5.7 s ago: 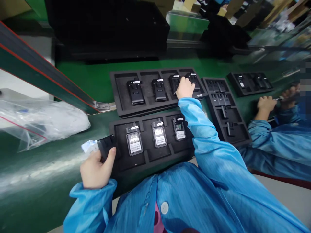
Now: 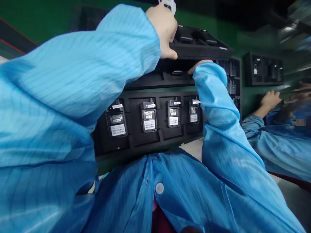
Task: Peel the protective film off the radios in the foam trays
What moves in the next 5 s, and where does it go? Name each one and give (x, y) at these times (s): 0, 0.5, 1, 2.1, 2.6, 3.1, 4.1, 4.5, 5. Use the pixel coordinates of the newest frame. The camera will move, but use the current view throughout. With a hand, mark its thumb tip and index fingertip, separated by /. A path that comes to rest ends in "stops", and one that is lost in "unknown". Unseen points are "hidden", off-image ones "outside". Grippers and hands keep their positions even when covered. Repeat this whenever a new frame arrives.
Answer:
bunch of translucent plastic frames: (168, 5) (173, 6) (170, 3) (172, 3) outside (170, 11) (161, 46) (157, 60) (182, 122)
black foam tray labelled 0750: (173, 40) (182, 40) (178, 35) (178, 36) (176, 35) (176, 39) (163, 49) (161, 56) (164, 58)
left hand: (177, 57)/(169, 44) (185, 56)/(167, 45) (182, 55)/(169, 47) (180, 56)/(172, 48) (178, 53)/(172, 42) (177, 60)/(171, 48) (169, 78)/(164, 69) (166, 88)/(161, 79) (178, 123)/(164, 130)

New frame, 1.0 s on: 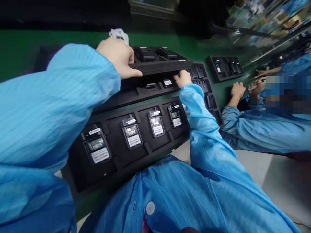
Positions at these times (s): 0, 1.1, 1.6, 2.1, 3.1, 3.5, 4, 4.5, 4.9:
bunch of translucent plastic frames: (119, 36) (121, 35) (118, 32) (122, 42) (125, 68) (125, 80) (155, 135) (159, 139) (159, 139)
black foam tray labelled 0750: (134, 60) (135, 60) (134, 59) (135, 62) (128, 70) (128, 75) (133, 77) stops
left hand: (144, 73)/(132, 68) (144, 74)/(134, 68) (141, 72)/(132, 65) (143, 77)/(133, 69) (142, 93)/(134, 87) (141, 102)/(134, 96) (147, 139)/(138, 148) (151, 144)/(145, 151) (159, 137)/(161, 132)

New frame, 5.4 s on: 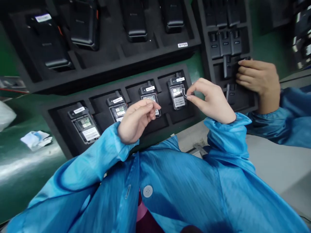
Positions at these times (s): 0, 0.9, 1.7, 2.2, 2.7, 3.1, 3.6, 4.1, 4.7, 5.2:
bunch of translucent plastic frames: (151, 108) (163, 92) (166, 92) (165, 89) (168, 86) (166, 86) (165, 89) (162, 89) (114, 103) (115, 105)
thin translucent plastic frame: (183, 93) (177, 92) (177, 92) (177, 92) (178, 92) (177, 93) stops
left hand: (154, 105)/(160, 108) (171, 106)/(176, 96) (173, 106)/(176, 96) (174, 104)/(175, 91) (175, 102)/(174, 90) (174, 101)/(172, 92) (172, 103)/(172, 94) (171, 103)/(173, 95) (134, 113)/(138, 108) (133, 114)/(137, 109)
right hand: (189, 97)/(189, 98) (183, 85)/(183, 88) (189, 100)/(181, 96) (181, 101)/(181, 88) (183, 105)/(182, 95) (179, 99)/(180, 88) (180, 98)/(181, 88) (183, 100)/(182, 90) (175, 101)/(175, 90) (177, 103)/(173, 93)

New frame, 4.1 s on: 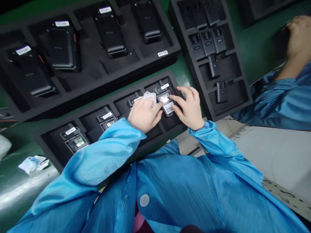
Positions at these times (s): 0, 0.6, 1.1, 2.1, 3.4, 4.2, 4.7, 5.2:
bunch of translucent plastic frames: (150, 98) (99, 122) (101, 123) (111, 129) (99, 142) (123, 117) (123, 117) (122, 112)
thin translucent plastic frame: hidden hidden hidden hidden (123, 125) (135, 112) stops
left hand: (160, 111)/(161, 102) (121, 129)/(126, 122) (121, 129)/(126, 122) (116, 140)/(123, 138) (94, 136)/(108, 140) (135, 127)/(138, 115) (137, 127)/(139, 114) (137, 122)/(135, 110)
right hand: (172, 106)/(170, 96) (165, 108)/(163, 97) (167, 110)/(162, 100) (172, 109)/(172, 102) (133, 124)/(136, 124) (142, 104)/(143, 106) (146, 110)/(143, 107) (146, 117)/(142, 108)

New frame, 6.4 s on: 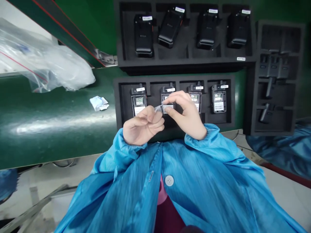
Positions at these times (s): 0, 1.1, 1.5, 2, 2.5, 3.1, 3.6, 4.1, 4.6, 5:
bunch of translucent plastic frames: (157, 111) (147, 110) (137, 96) (149, 100) (152, 101) (151, 101) (153, 96) (145, 104) (136, 119) (133, 116)
thin translucent plastic frame: (165, 108) (162, 110) (168, 96) (167, 99) (168, 99) (167, 99) (168, 99) (167, 99) hidden hidden
left hand: (151, 121)/(146, 121) (146, 107)/(156, 101) (152, 104)/(158, 104) (157, 110)/(161, 106) (159, 111)/(165, 103) (159, 111)/(165, 102) (161, 107)/(165, 96) (149, 114)/(150, 118) (122, 119)/(128, 129) (120, 120)/(134, 124)
right hand: (165, 108)/(164, 105) (170, 107)/(170, 108) (173, 96)/(173, 98) (174, 96)/(173, 97) (173, 95)/(174, 97) (177, 108)/(173, 105) (174, 108)/(172, 96) (174, 111)/(172, 104) (142, 116)/(142, 116) (140, 115)/(141, 117)

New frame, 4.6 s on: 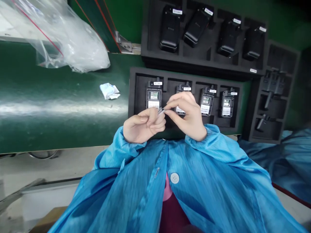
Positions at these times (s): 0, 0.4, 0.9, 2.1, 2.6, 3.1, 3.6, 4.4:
bunch of translucent plastic frames: (159, 113) (154, 109) (146, 110) (106, 96) (132, 98) (135, 99) (135, 98) (137, 93)
thin translucent plastic frame: (162, 111) (158, 109) (159, 107) (154, 107) (154, 96) stops
left hand: (149, 111)/(147, 122) (142, 111)/(153, 118) (149, 111)/(154, 104) (119, 100)/(112, 84) (146, 109)/(152, 101) (147, 110)/(151, 101) (147, 109)/(151, 99) (150, 106)/(151, 92)
right hand: (167, 110)/(166, 110) (165, 108)/(164, 110) (167, 108)/(166, 108) (158, 98)/(159, 101) (160, 91)/(160, 93) (159, 91)/(160, 94) (163, 97)/(160, 95) (159, 105)/(158, 93)

